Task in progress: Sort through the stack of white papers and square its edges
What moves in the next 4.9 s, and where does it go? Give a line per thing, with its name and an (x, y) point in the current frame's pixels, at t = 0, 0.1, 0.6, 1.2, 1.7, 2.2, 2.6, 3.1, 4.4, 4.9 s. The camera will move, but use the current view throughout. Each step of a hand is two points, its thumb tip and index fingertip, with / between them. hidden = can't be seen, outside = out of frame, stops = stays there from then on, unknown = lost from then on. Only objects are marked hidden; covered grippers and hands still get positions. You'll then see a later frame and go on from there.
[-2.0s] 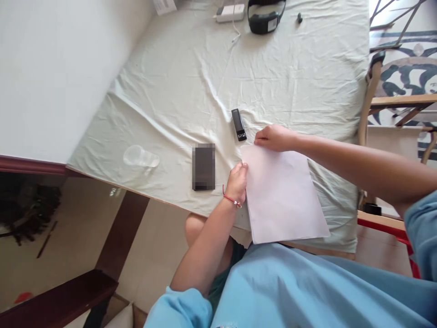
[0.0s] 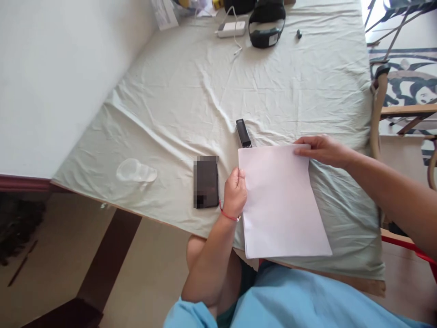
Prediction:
stack of white papers: (281, 200) (282, 205) (279, 205) (280, 193) (287, 188) (289, 182) (290, 175) (294, 176) stops
left hand: (245, 167)/(243, 180) (245, 172)/(243, 184) (246, 174)/(245, 180) (252, 172)/(248, 173) (261, 169)/(255, 165) (252, 166)/(250, 162) (250, 162)/(244, 157) (247, 164)/(246, 160) (247, 159)/(244, 156) (249, 159)/(246, 156)
right hand: (293, 151)/(290, 150) (290, 154)/(289, 154) (287, 156)/(291, 153) (299, 150)/(293, 147) (301, 156)/(305, 160) (305, 148)/(310, 146) (309, 149)/(308, 145) (308, 141)/(307, 138) stops

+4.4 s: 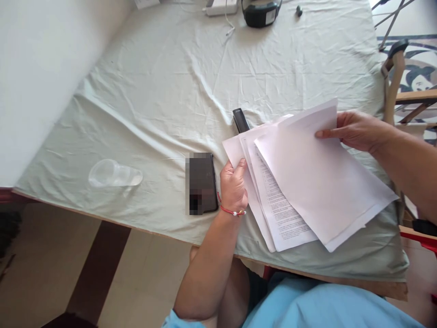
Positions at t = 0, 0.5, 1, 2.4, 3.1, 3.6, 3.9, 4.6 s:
stack of white papers: (307, 177) (307, 174) (311, 165) (317, 171) (309, 170) stops
left hand: (250, 155)/(245, 152) (252, 155)/(247, 152) (249, 155)/(245, 152) (250, 158)/(248, 157) (246, 153)/(248, 157) (249, 153)/(250, 158) (251, 154)/(253, 161) (254, 156)/(256, 158)
right hand: (316, 135)/(313, 131) (316, 133)/(314, 127) (332, 122)/(328, 107) (327, 124)/(326, 118) (320, 126)/(317, 119) (319, 126)/(315, 119) (319, 127)/(315, 120) (323, 126)/(320, 119)

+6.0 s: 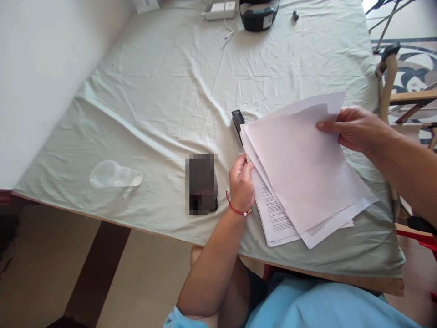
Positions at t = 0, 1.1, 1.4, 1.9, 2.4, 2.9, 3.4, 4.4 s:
stack of white papers: (304, 169) (301, 174) (302, 174) (299, 167) (297, 169) (297, 172) (293, 173) (293, 173)
left hand: (255, 162)/(259, 153) (250, 158)/(253, 154) (246, 157)/(249, 155) (247, 157)/(247, 156) (243, 156)/(245, 155) (244, 155)/(247, 157) stops
right hand: (316, 128)/(314, 123) (314, 136)/(306, 130) (320, 141)/(314, 137) (316, 134)/(314, 130) (312, 141)/(309, 140) (313, 143)/(309, 144) (312, 139)/(314, 140) (316, 144)/(319, 145)

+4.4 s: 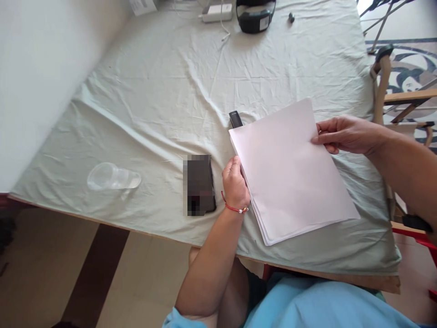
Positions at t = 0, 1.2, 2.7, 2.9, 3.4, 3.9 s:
stack of white papers: (290, 173) (295, 180) (306, 212) (307, 213) (300, 202) (293, 188)
right hand: (312, 144)/(316, 145) (306, 140)/(304, 142) (288, 154)/(267, 146) (287, 153)/(271, 150) (270, 147)/(271, 152) (258, 142)/(261, 146)

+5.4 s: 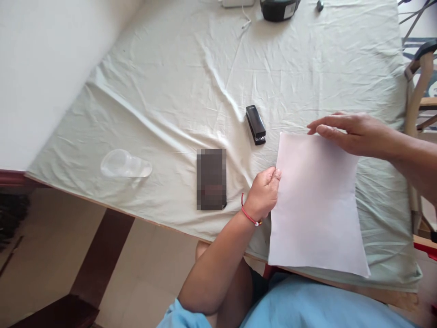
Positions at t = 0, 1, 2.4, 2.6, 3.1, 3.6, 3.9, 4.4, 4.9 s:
stack of white papers: (318, 202) (313, 179) (306, 156) (308, 152) (311, 149) (311, 149) (310, 160) (314, 159) (316, 156)
left hand: (290, 167)/(280, 183) (288, 165)/(284, 170) (266, 158)/(262, 156) (260, 160)/(259, 158) (263, 158)/(261, 151) (266, 157)/(262, 154) (273, 158)/(263, 155) (258, 159)/(245, 152) (258, 154)/(255, 153)
right hand: (315, 129)/(306, 129) (342, 101)/(328, 102) (330, 128)/(327, 122) (335, 123)/(333, 115) (341, 116)/(342, 107) (338, 117)/(339, 107) (326, 132)/(319, 120) (332, 124)/(336, 118) (334, 125)/(336, 116)

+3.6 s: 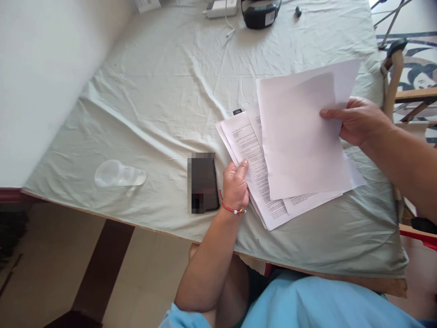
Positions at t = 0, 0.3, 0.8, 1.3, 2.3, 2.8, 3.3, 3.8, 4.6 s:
stack of white papers: (295, 148) (294, 157) (299, 157) (300, 153) (305, 147) (327, 152) (330, 152) (299, 152) (291, 155)
left hand: (252, 158)/(248, 155) (257, 158)/(249, 156) (246, 160)/(233, 154) (244, 155)/(243, 155) (239, 159)/(231, 156) (240, 162)/(226, 148) (235, 162)/(227, 143) (240, 161)/(245, 154) (242, 154)/(243, 157)
right hand: (317, 115)/(318, 106) (306, 130)/(301, 119) (313, 122)/(317, 116) (315, 123)/(316, 115) (326, 116)/(327, 103) (336, 103)/(337, 96) unknown

